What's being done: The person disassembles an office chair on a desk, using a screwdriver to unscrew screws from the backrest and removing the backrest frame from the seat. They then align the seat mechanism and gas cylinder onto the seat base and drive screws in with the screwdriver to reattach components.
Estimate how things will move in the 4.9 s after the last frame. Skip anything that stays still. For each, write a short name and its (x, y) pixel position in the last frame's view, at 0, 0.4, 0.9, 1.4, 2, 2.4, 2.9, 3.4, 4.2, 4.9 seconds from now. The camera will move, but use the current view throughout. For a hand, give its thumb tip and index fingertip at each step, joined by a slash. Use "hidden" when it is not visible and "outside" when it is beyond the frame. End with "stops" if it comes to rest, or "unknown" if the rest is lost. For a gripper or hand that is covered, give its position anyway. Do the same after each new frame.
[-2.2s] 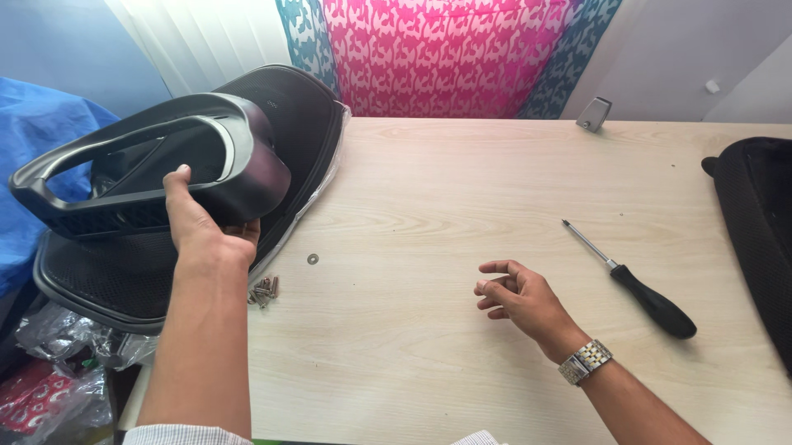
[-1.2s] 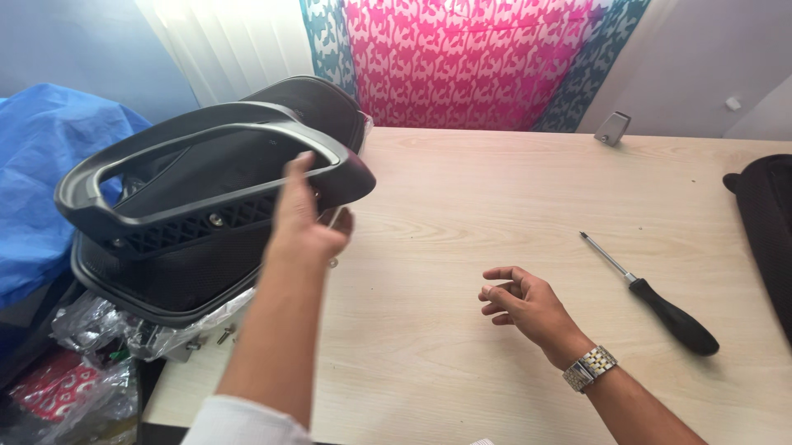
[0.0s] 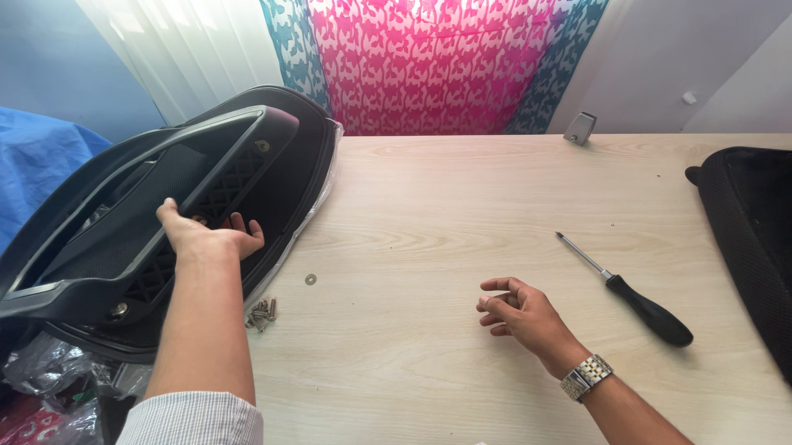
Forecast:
black plastic loop armrest: (148, 216) outside stops
black-handled screwdriver: (629, 295) (629, 295) (624, 294) (664, 313) outside outside outside outside outside outside
black chair seat with mechanism and gas cylinder: (755, 241) (755, 241) (755, 241) (755, 241) (755, 241) outside outside outside (631, 398) (651, 392)
left hand: (160, 201)/(208, 213) (220, 211)/(252, 243) (436, 273)/(421, 282) (558, 275)/(532, 281) (759, 343)/(701, 333) outside/(703, 338) (776, 349)/(687, 340) (657, 359)/(597, 362) (436, 360)/(410, 366) (440, 389)/(383, 399)
right hand: (479, 297)/(483, 291) (492, 295)/(490, 286) (620, 300)/(630, 277) (650, 333)/(660, 325) outside outside outside outside outside outside

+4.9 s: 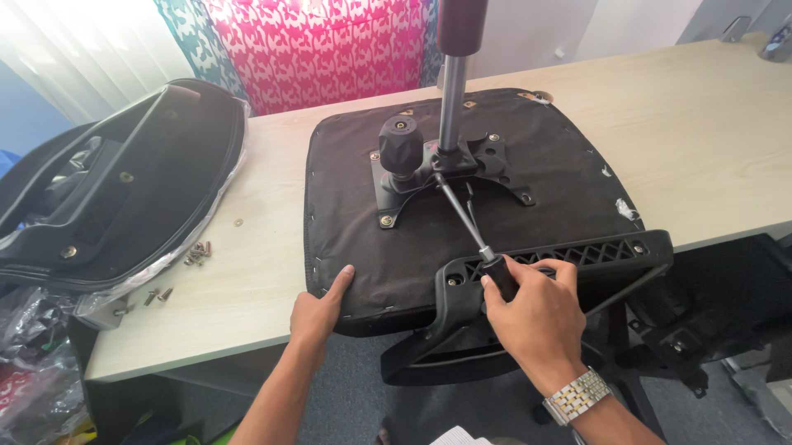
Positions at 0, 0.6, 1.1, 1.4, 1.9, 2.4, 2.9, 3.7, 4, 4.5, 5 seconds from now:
black-handled screwdriver: (496, 269) (496, 276) (545, 233) (525, 198) (485, 208) (475, 204) (470, 210) (460, 214) (458, 214) (464, 219) (473, 213)
left hand: (351, 272)/(319, 305) (349, 275)/(303, 295) (461, 290)/(436, 268) (461, 290)/(441, 269) (461, 292)/(451, 275) (463, 290)/(453, 277) (460, 288)/(444, 268) (457, 285)/(441, 272) (457, 287)/(449, 266) (457, 289)/(449, 274) (456, 286)/(450, 277)
right hand: (485, 283)/(501, 264) (486, 293)/(499, 256) (556, 246)/(558, 210) (524, 178)/(535, 137) (479, 196)/(496, 158) (470, 179)/(466, 139) (479, 167)/(462, 142) (458, 174)/(445, 153) (446, 164)/(442, 146) (460, 172)/(463, 147) (476, 170)/(472, 150)

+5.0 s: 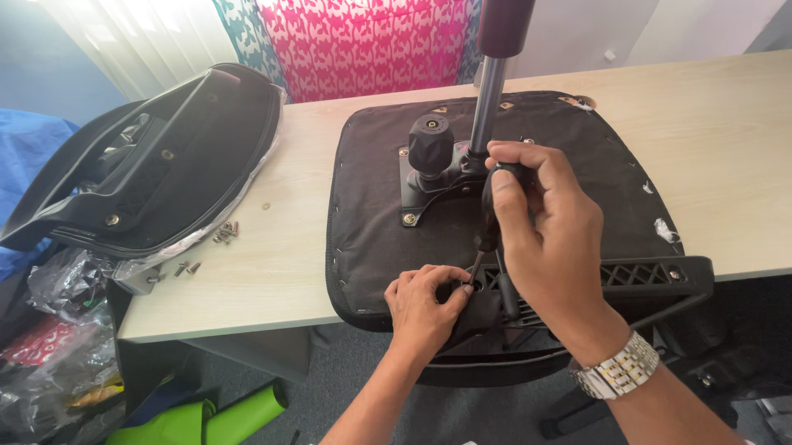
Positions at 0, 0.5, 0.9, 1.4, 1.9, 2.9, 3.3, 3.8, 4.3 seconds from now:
black-handled screwdriver: (491, 222) (482, 227) (475, 219) (486, 216) (477, 216) (481, 212) (479, 209) (485, 211) (486, 207)
right hand: (499, 179)/(497, 158) (470, 179)/(482, 164) (456, 181)/(466, 156) (468, 164)/(481, 150) (476, 170)/(475, 159) (487, 167)/(473, 152) (476, 168)/(473, 151) (492, 168)/(482, 157) (491, 163)/(492, 147)

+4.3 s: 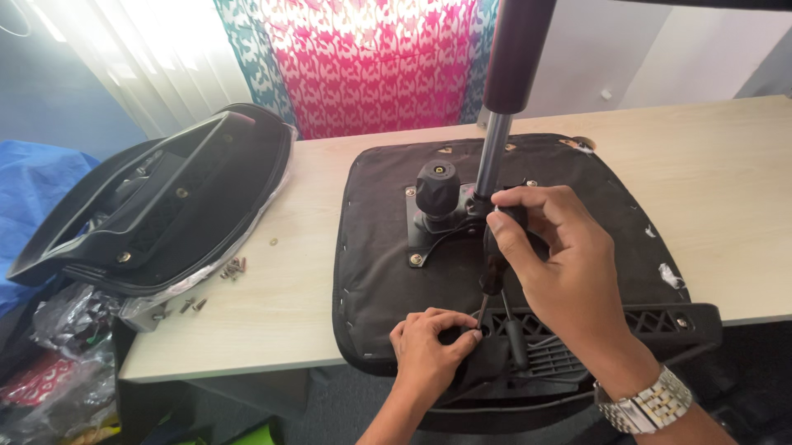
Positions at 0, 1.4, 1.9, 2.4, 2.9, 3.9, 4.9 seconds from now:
right hand: (498, 219)/(499, 204) (481, 234)/(490, 213) (504, 218)/(502, 201) (504, 220)/(508, 204) (489, 235)/(479, 219) (490, 229)/(499, 210) (488, 227)/(486, 206)

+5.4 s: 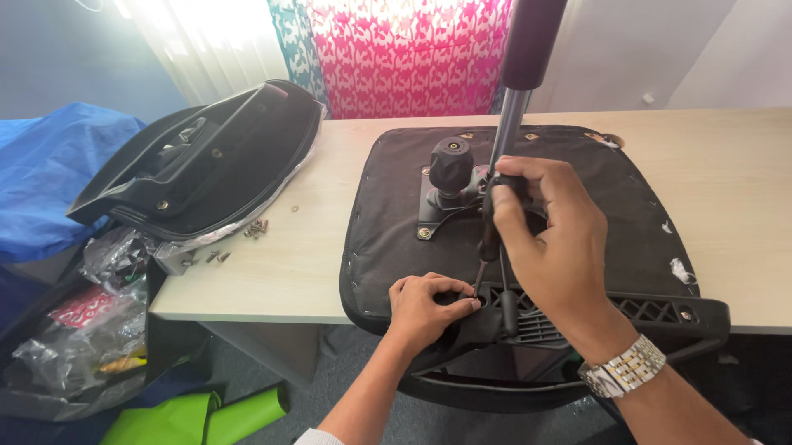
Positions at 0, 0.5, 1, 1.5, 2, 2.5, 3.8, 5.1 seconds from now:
right hand: (498, 190)/(504, 166) (494, 186)/(484, 175) (501, 190)/(488, 179) (520, 178)/(512, 164) (519, 178)/(493, 181) (500, 169)/(488, 164) (489, 186)/(501, 177) (482, 176)/(499, 177)

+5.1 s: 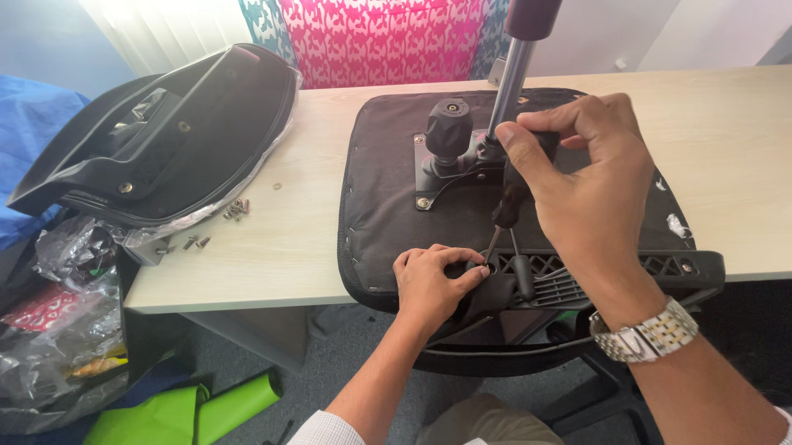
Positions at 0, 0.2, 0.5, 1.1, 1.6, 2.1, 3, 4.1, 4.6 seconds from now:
right hand: (508, 129)/(525, 129) (521, 131)/(521, 123) (496, 150)/(507, 137) (519, 139)/(514, 122) (518, 136)/(510, 126) (498, 139)/(500, 125) (490, 130)/(503, 119) (517, 122)/(505, 114) (493, 133)/(511, 112)

